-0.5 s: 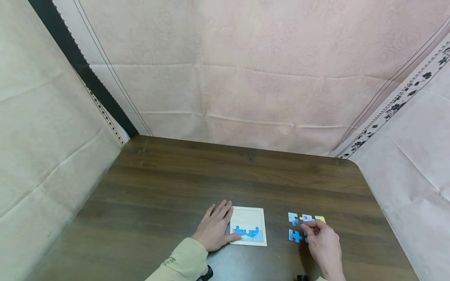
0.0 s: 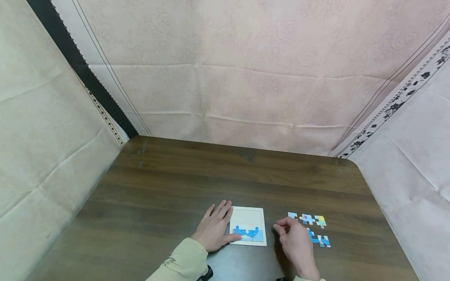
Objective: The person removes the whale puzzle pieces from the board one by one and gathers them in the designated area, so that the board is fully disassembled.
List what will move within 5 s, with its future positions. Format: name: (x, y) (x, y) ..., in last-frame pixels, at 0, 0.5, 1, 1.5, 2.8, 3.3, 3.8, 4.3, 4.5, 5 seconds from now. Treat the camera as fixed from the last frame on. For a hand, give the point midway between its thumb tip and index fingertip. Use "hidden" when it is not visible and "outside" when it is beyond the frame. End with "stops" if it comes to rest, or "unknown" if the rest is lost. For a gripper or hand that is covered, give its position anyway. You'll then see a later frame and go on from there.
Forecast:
right hand: (274, 226) (248, 230) (240, 233) stops

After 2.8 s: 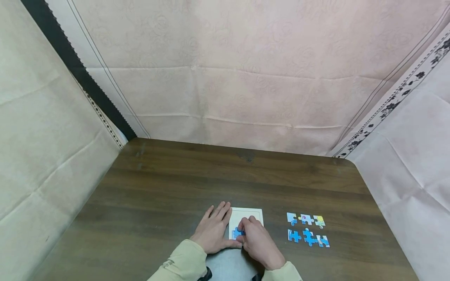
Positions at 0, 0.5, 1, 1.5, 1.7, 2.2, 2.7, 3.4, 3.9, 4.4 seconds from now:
blue whale puzzle corner piece: (236, 233) (236, 234) (236, 233) (236, 233) (237, 234) (236, 234) (238, 233) (245, 232) (254, 233) (277, 240)
right hand: (237, 236) (237, 236) (237, 236) (238, 234) (238, 234) (237, 233) (239, 230) (247, 227) (256, 230) (278, 237)

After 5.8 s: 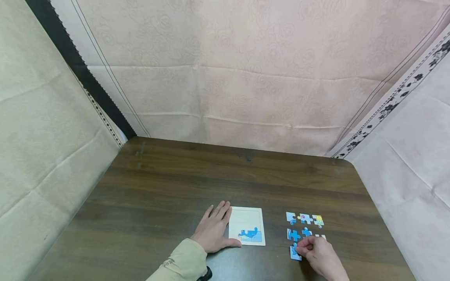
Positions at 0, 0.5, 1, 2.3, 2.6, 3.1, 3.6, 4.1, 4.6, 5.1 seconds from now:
right hand: (296, 249) (296, 250) (296, 250) (296, 251) (296, 251) (296, 249) (288, 243) (264, 233) (250, 233) (247, 232)

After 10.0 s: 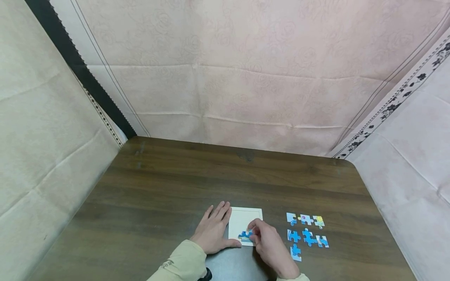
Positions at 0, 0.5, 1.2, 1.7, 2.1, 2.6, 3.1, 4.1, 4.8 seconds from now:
blue whale puzzle edge piece: (245, 235) (246, 234) (251, 234) (258, 236) (272, 240) (294, 241) (311, 250) (312, 254) (313, 254)
right hand: (248, 235) (249, 234) (254, 233) (262, 236) (276, 239) (299, 241) (316, 248) stops

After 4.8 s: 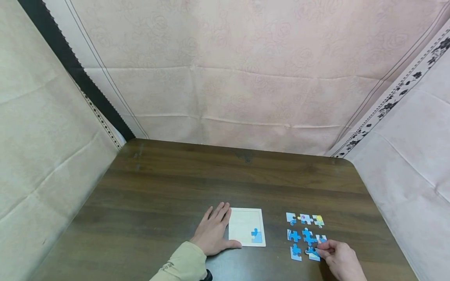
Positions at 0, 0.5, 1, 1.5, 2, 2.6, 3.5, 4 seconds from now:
right hand: (316, 250) (316, 250) (316, 250) (315, 250) (315, 249) (308, 238) (274, 233) (260, 234)

